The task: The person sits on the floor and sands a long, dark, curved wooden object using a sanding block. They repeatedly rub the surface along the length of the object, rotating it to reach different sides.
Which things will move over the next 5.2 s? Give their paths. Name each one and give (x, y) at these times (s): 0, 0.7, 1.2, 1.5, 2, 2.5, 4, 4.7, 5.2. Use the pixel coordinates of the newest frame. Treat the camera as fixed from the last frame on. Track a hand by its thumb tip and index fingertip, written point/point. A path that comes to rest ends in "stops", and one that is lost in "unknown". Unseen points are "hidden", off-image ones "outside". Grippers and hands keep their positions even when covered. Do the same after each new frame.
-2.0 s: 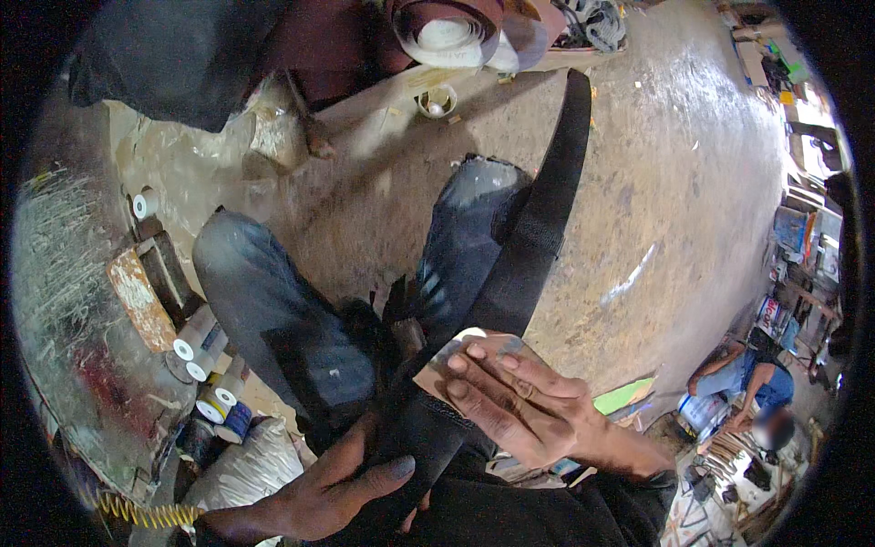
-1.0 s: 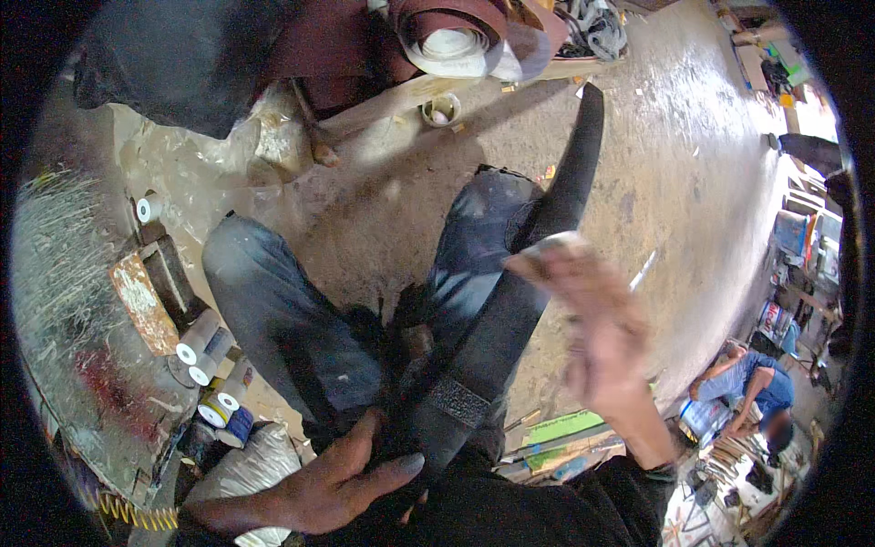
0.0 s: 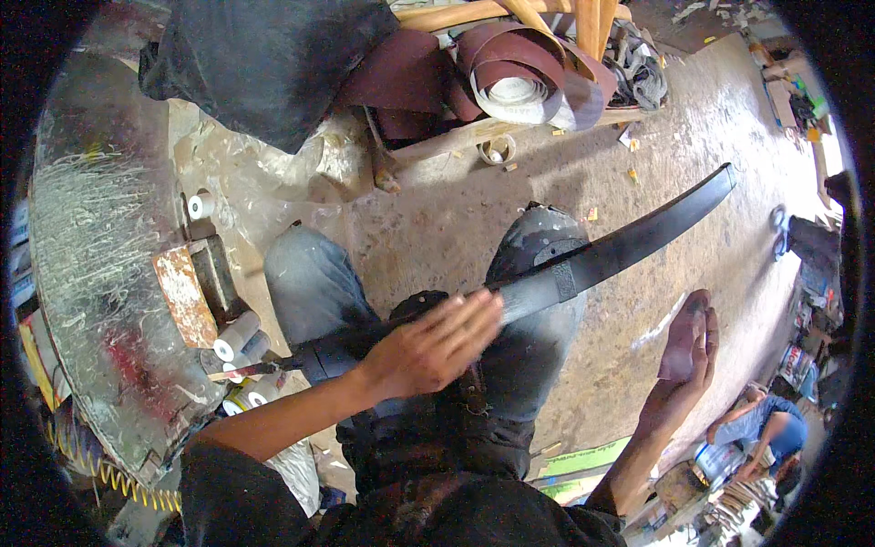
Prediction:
long dark curved wooden sheath: (513, 298) (522, 277) (519, 336) (512, 368) (514, 387) (524, 399) (496, 385) (503, 383) (506, 375)
folded maroon sandpaper piece: (685, 338) (660, 346) (638, 305) (568, 303) (565, 287) (554, 331) (566, 295) (547, 300) (565, 264)
left hand: (468, 356)/(496, 323) (506, 312)/(467, 271) (458, 416)/(465, 387) (455, 447)/(451, 419) (452, 463)/(420, 479) (483, 478)/(457, 474) (449, 450)/(457, 445) (468, 445)/(475, 446) (466, 443)/(476, 431)
right hand: (704, 340)/(709, 305) (677, 361)/(688, 319) (627, 331)/(634, 291) (571, 353)/(545, 317) (562, 344)/(538, 305) (574, 365)/(540, 359) (570, 344)/(540, 325) (572, 348)/(530, 333) (589, 327)/(545, 307)

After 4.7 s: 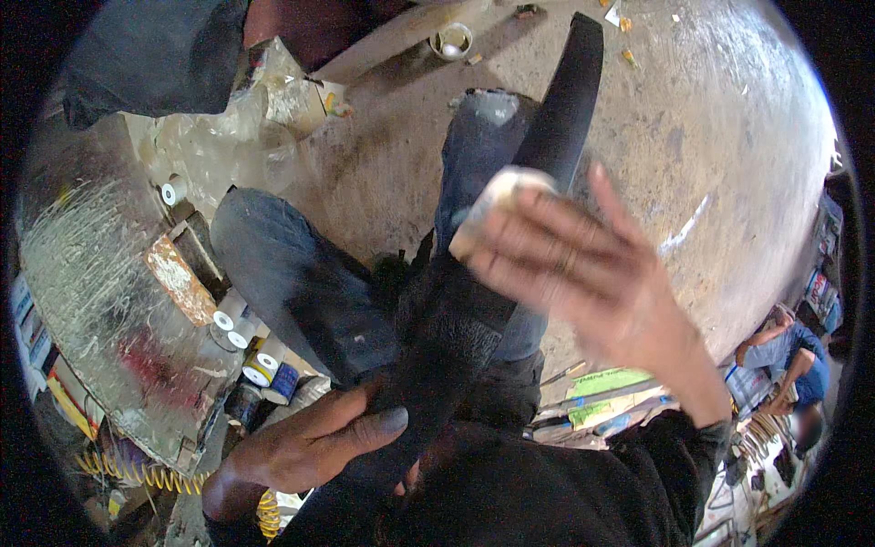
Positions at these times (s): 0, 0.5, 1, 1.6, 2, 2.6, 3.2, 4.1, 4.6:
long dark curved wooden sheath: (461, 325) (467, 313) (451, 296) (476, 200) (416, 248) (420, 252) (446, 266) (451, 251) (452, 242)
folded maroon sandpaper piece: (502, 211) (527, 157) (669, 121) (573, 226) (580, 202) (515, 162) (540, 140) (555, 121) (516, 139)
left hand: (410, 413)/(436, 406) (411, 409)/(439, 385) (390, 378)/(401, 378) (481, 293)/(455, 189) (519, 302)/(508, 209) (375, 285)/(359, 287) (393, 352)/(401, 320) (406, 328)/(403, 313) (404, 315)/(410, 298)
right hand: (549, 275)/(479, 259) (574, 243)/(504, 219) (679, 165)/(675, 113) (537, 249)/(584, 191) (558, 234)/(579, 197) (549, 244)/(497, 176) (566, 226)/(523, 150) (558, 218)/(517, 157) (549, 207)/(491, 147)

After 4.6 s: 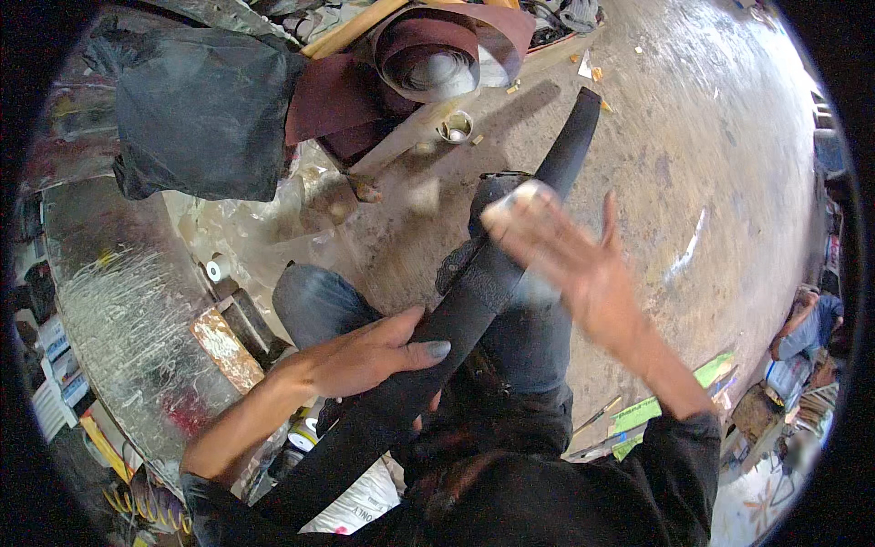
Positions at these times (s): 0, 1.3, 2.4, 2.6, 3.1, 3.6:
long dark curved wooden sheath: (479, 293) (486, 280) (429, 295) (447, 280) (434, 294) (438, 294)
folded maroon sandpaper piece: (514, 209) (535, 182) (591, 150) (603, 136) (638, 163) (670, 266)
left hand: (449, 348)/(451, 341) (459, 335)/(457, 326) (376, 330)/(352, 270) (471, 337)/(433, 277) (513, 316)/(491, 265) (461, 316)/(460, 266)
right hand: (547, 255)/(497, 218) (552, 241)/(506, 198) (566, 186)/(560, 148) (577, 164)/(569, 132) (653, 169)/(634, 140) (677, 264)/(686, 241)

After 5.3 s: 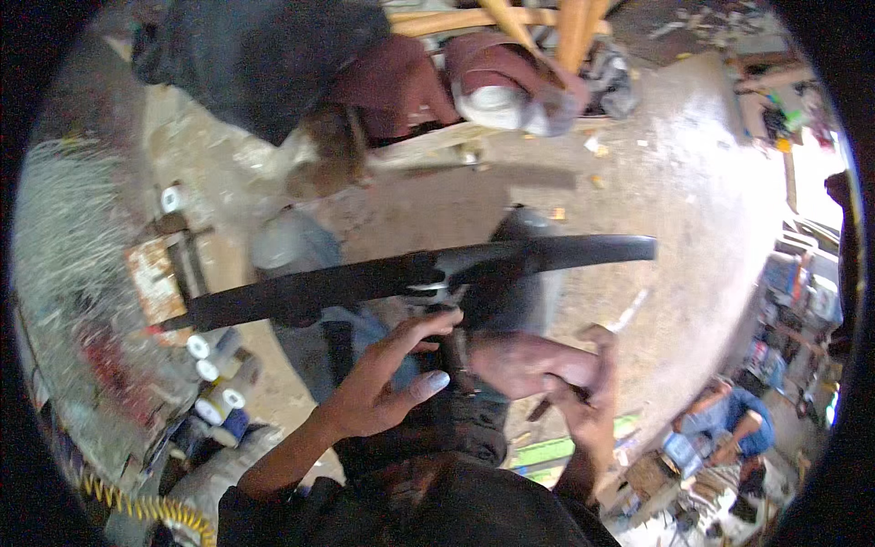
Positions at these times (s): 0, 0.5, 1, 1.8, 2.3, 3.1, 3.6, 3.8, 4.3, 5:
long dark curved wooden sheath: (427, 268) (427, 268) (422, 276) (507, 308) (490, 313) (497, 302) (497, 300) (495, 300) (488, 311) (490, 311)
folded maroon sandpaper piece: (526, 364) (555, 364) (555, 333) (573, 276) (536, 266) (537, 259) (565, 252) (562, 257) (537, 279) (548, 269)
left hand: (451, 382)/(462, 333) (524, 386)/(511, 353) (370, 310)/(380, 258) (484, 318)/(466, 329) (467, 323)/(456, 324) (472, 307)/(464, 328) (471, 300)/(466, 328) (468, 302)/(464, 329) (465, 314)/(460, 333) (464, 321)/(463, 327)
right hand: (548, 378)/(590, 328) (577, 370)/(545, 321) (541, 336)/(561, 321) (568, 319)/(568, 276) (551, 311)/(524, 271) (562, 299)/(541, 259) (566, 300)/(540, 262) (564, 306)/(536, 271) (561, 307)/(530, 272) (556, 312)/(531, 274)

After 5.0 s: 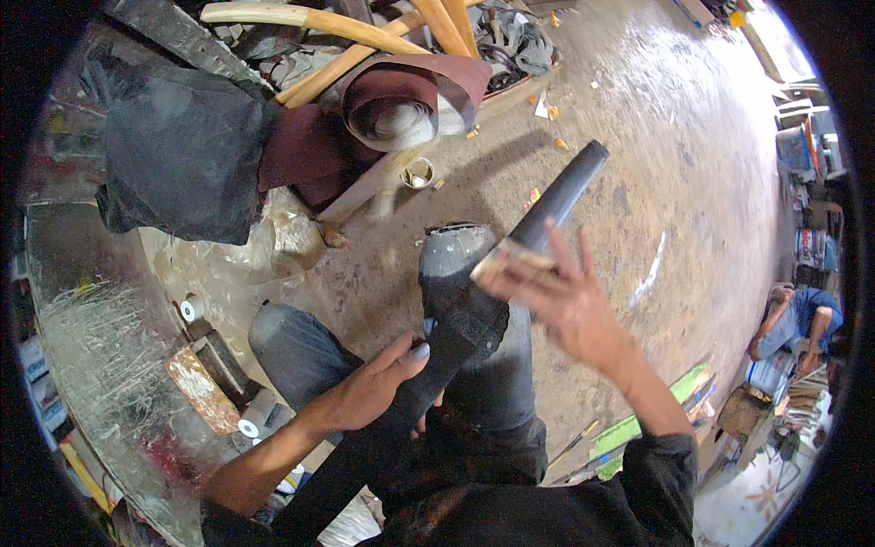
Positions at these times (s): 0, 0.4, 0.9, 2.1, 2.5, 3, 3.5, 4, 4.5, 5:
long dark curved wooden sheath: (462, 328) (451, 331) (466, 318) (494, 290) (469, 306) (475, 320) (467, 319) (530, 291) stops
folded maroon sandpaper piece: (509, 265) (496, 284) (523, 256) (538, 321) (525, 282) (536, 268) (556, 303) (545, 323) (478, 326) (532, 329)
left hand: (426, 349)/(440, 352) (421, 347)/(436, 353) (422, 347)/(438, 360) (478, 344)/(490, 273) (454, 335)/(415, 301) (479, 354)/(437, 310) (485, 350)/(453, 283) (509, 380)/(529, 304) (467, 321)/(475, 304) (515, 304)/(525, 273)
right hand: (537, 305)/(488, 278) (540, 297)/(494, 271) (542, 303)/(494, 280) (550, 318)/(552, 311) (515, 276)/(540, 282) (512, 268)/(529, 273) (555, 268)/(533, 280) (556, 290)/(575, 250) (508, 351)/(527, 334) (571, 325)/(553, 302)

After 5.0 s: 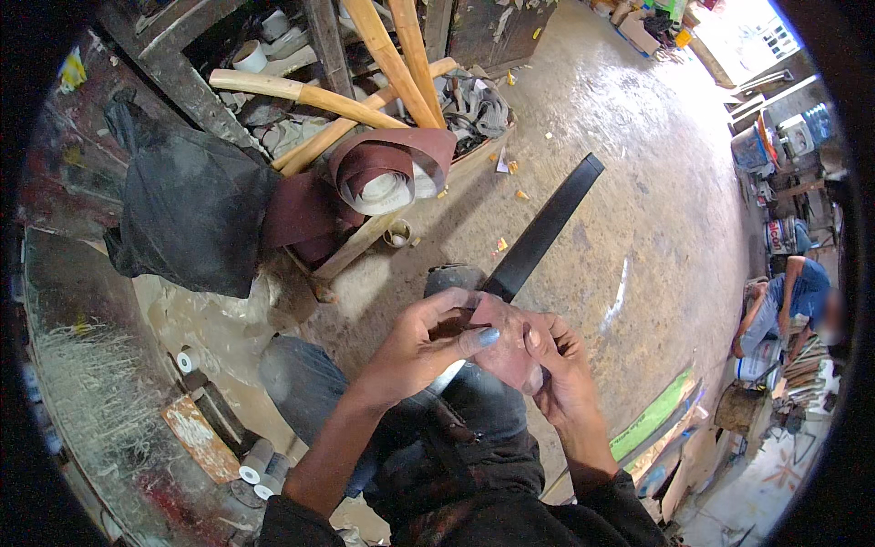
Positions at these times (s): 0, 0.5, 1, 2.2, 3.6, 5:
long dark curved wooden sheath: (498, 290) (498, 290) (498, 290) (445, 343) (451, 354) (456, 339)
folded maroon sandpaper piece: (503, 342) (509, 353) (514, 357) (484, 271) (487, 294) (591, 245)
left hand: (486, 322)/(493, 300) (481, 335)/(466, 280) (478, 343)/(479, 311) (433, 362)/(450, 368) (435, 358)/(454, 362) (425, 383)/(415, 349)
right hand: (533, 335)/(518, 322) (534, 350)/(508, 323) (526, 355)/(515, 340) (511, 322)/(477, 294) (527, 340)/(485, 316) (601, 275)/(612, 243)

